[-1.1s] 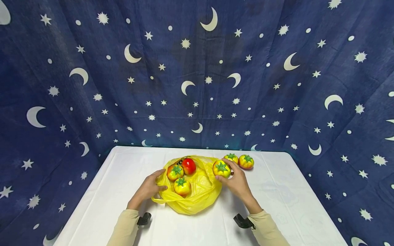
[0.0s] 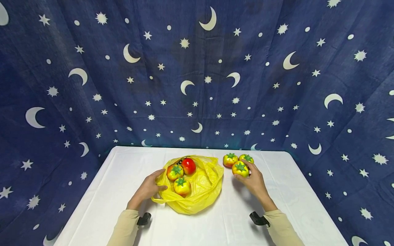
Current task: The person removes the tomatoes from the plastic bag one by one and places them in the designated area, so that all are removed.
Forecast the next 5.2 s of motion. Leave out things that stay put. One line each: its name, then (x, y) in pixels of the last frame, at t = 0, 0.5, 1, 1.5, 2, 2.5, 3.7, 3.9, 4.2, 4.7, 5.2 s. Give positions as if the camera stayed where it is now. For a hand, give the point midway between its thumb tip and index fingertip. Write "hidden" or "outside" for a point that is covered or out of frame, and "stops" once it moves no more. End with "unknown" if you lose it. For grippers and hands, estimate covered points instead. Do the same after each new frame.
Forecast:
yellow-red tomato with green top: (241, 169) (248, 171) (254, 172) (258, 170) (260, 170) stops
right hand: (241, 168) (249, 169) (254, 170) (260, 169) (263, 169) (262, 168) (263, 161) (261, 159) (255, 158) (242, 158) (229, 162)

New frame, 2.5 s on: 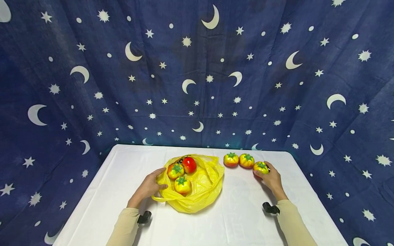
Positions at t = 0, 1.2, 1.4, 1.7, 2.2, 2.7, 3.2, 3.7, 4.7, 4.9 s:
right hand: (263, 168) (265, 161) (262, 159) (256, 158) (243, 158) (230, 162) (220, 168) (207, 171) (185, 175) (184, 177)

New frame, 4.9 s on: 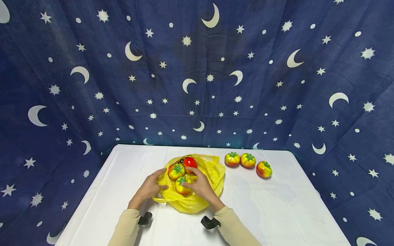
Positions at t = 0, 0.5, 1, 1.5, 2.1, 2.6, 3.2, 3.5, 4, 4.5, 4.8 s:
yellow-red tomato with green top: (183, 184) (183, 185) (183, 185) (183, 186) (183, 186) (186, 180) (191, 174) (195, 172) (204, 169) (212, 168) (216, 168)
right hand: (184, 177) (183, 181) (182, 183) (181, 186) (182, 186) (184, 180) (190, 174) (195, 171) (204, 168) (212, 166) (217, 166)

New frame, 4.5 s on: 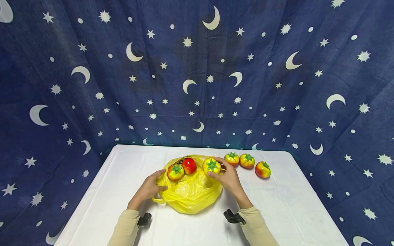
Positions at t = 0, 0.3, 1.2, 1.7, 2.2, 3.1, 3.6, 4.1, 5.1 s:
yellow-red tomato with green top: (212, 167) (216, 168) (228, 168) (232, 169) stops
right hand: (212, 166) (217, 166) (229, 167) (235, 167) (235, 169) (235, 170) (238, 170) (239, 165) (226, 162)

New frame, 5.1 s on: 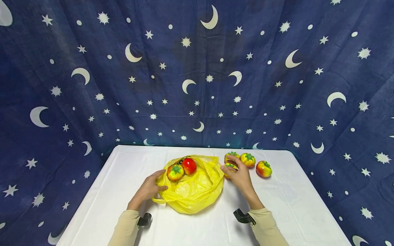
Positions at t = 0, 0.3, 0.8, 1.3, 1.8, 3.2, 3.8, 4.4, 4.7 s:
right hand: (225, 162) (218, 165) (209, 170) (200, 172) (193, 173) (177, 174) (177, 174) (175, 176) (175, 177)

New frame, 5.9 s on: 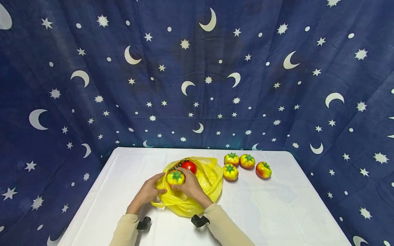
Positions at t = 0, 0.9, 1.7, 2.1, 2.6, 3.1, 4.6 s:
yellow-red tomato with green top: (175, 178) (177, 177) (184, 172) (190, 171) (199, 170) (207, 171) (228, 177)
right hand: (175, 178) (175, 176) (183, 172) (189, 171) (199, 169) (206, 172) (229, 176)

